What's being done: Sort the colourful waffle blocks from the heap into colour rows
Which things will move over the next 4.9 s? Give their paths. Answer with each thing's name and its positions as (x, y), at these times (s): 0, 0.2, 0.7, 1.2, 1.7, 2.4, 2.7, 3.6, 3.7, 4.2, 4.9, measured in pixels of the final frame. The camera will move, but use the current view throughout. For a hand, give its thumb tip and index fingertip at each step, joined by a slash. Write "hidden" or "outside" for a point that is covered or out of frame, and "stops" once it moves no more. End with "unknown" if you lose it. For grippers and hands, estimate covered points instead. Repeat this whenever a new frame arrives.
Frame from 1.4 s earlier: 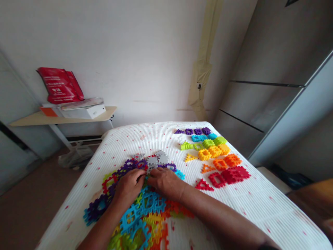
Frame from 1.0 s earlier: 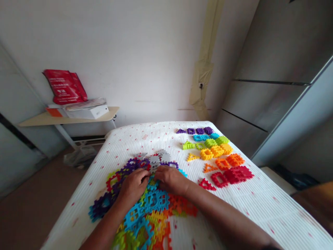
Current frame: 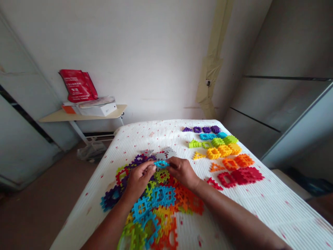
blue waffle block: (162, 164) (158, 165) (157, 168) (160, 169) (204, 134) stops
blue waffle block with window: (188, 173) (188, 173) (188, 173) (188, 173) (188, 173) (188, 173) (188, 173) (186, 175) (185, 175) (183, 178) (170, 169)
left hand: (154, 167)/(155, 163) (153, 166)/(154, 160) (151, 166)/(150, 157) (156, 167)/(151, 156) (153, 168)/(152, 164) (153, 169)/(153, 165) (152, 169)/(154, 167) (159, 177)/(162, 176) (159, 177)/(162, 176) (159, 176)/(162, 176) (160, 171)/(162, 175)
right hand: (167, 168)/(166, 168) (164, 172)/(164, 172) (161, 179)/(161, 172) (163, 176)/(162, 164) (208, 136)/(202, 130) unknown

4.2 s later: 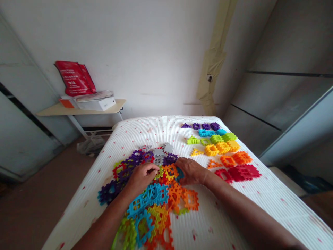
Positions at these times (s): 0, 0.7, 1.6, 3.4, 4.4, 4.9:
blue waffle block with window: (180, 174) (167, 165) (160, 167) (204, 125) (170, 168) (171, 167)
left hand: (156, 172)/(159, 171) (157, 167)/(159, 171) (158, 167)/(157, 170) (156, 168)/(158, 167) (163, 178)/(170, 179) (160, 174)/(166, 174)
right hand: (180, 183)/(176, 169) (168, 174)/(163, 159) (164, 177)/(158, 160) (205, 129)/(200, 126) (178, 171)/(173, 167) (179, 170)/(177, 168)

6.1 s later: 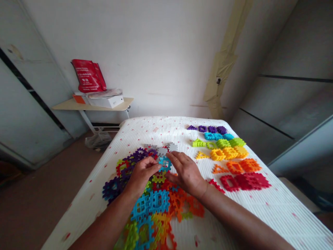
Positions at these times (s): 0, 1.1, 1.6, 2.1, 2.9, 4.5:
blue waffle block with window: (164, 163) (216, 128) (221, 135) hidden hidden hidden
blue waffle block: (176, 186) (176, 186) (176, 186) (176, 186) (177, 185) (170, 173)
left hand: (161, 165)/(157, 169) (164, 170)/(164, 171) (164, 170)/(163, 171) (163, 170)/(164, 171) (164, 174)/(167, 175) (165, 169)/(163, 175)
right hand: (166, 175)/(165, 155) (220, 134)/(215, 126) (221, 138)/(214, 133) unknown

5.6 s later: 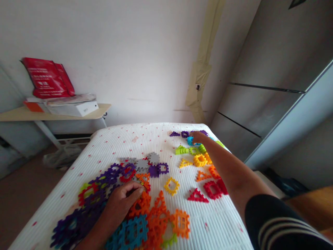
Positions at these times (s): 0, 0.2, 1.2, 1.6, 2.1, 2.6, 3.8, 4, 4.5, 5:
blue square-frame waffle block: (127, 233) (127, 233) (127, 233) (129, 227) (146, 191) (149, 189) (148, 193) (180, 144) (191, 139) (191, 140)
left hand: (143, 188)/(144, 193) (143, 188)/(144, 193) (131, 182)/(135, 178) (131, 182)/(135, 178) (133, 183)/(137, 179) (141, 188)/(144, 182) (145, 191)/(144, 190) (144, 191)/(145, 192) stops

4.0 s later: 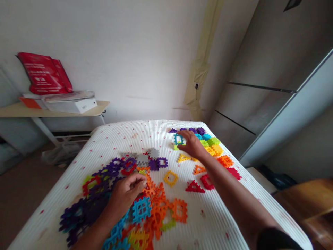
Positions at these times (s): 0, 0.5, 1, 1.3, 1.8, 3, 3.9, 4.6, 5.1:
blue square-frame waffle block: (178, 140) (189, 136) stops
blue four-pane waffle block: (141, 210) (141, 210) (141, 210) (141, 210) (141, 210) (149, 181) (148, 182) (149, 182) (149, 180)
red waffle block: hidden hidden hidden hidden hidden (144, 197) (144, 197) (144, 197) (142, 189)
left hand: (145, 181)/(146, 183) (146, 181)/(146, 185) (146, 182)/(146, 185) (145, 182)/(146, 185) (140, 178)/(142, 178) (144, 180)/(143, 180) stops
right hand: (180, 146)/(176, 135) (193, 139)/(189, 132) (192, 140)/(188, 133) (191, 140)/(187, 132) (150, 219)/(142, 205) (150, 195)/(146, 172) (153, 192)/(145, 175) (151, 191)/(146, 176) (154, 188)/(146, 176)

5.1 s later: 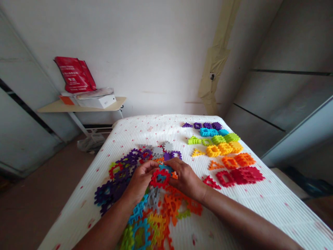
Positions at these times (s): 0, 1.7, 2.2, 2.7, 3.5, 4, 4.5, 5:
blue four-pane waffle block: (137, 211) (137, 211) (137, 211) (137, 211) (133, 209) (157, 164) (159, 166) (157, 167)
red waffle block: (160, 178) (161, 205) stops
left hand: (161, 169)/(159, 169) (161, 171)/(161, 171) (161, 170)/(161, 170) (150, 163)/(150, 161) (137, 157)/(138, 156) (146, 164)/(149, 156) (152, 167)/(154, 160) (155, 166)/(154, 160)

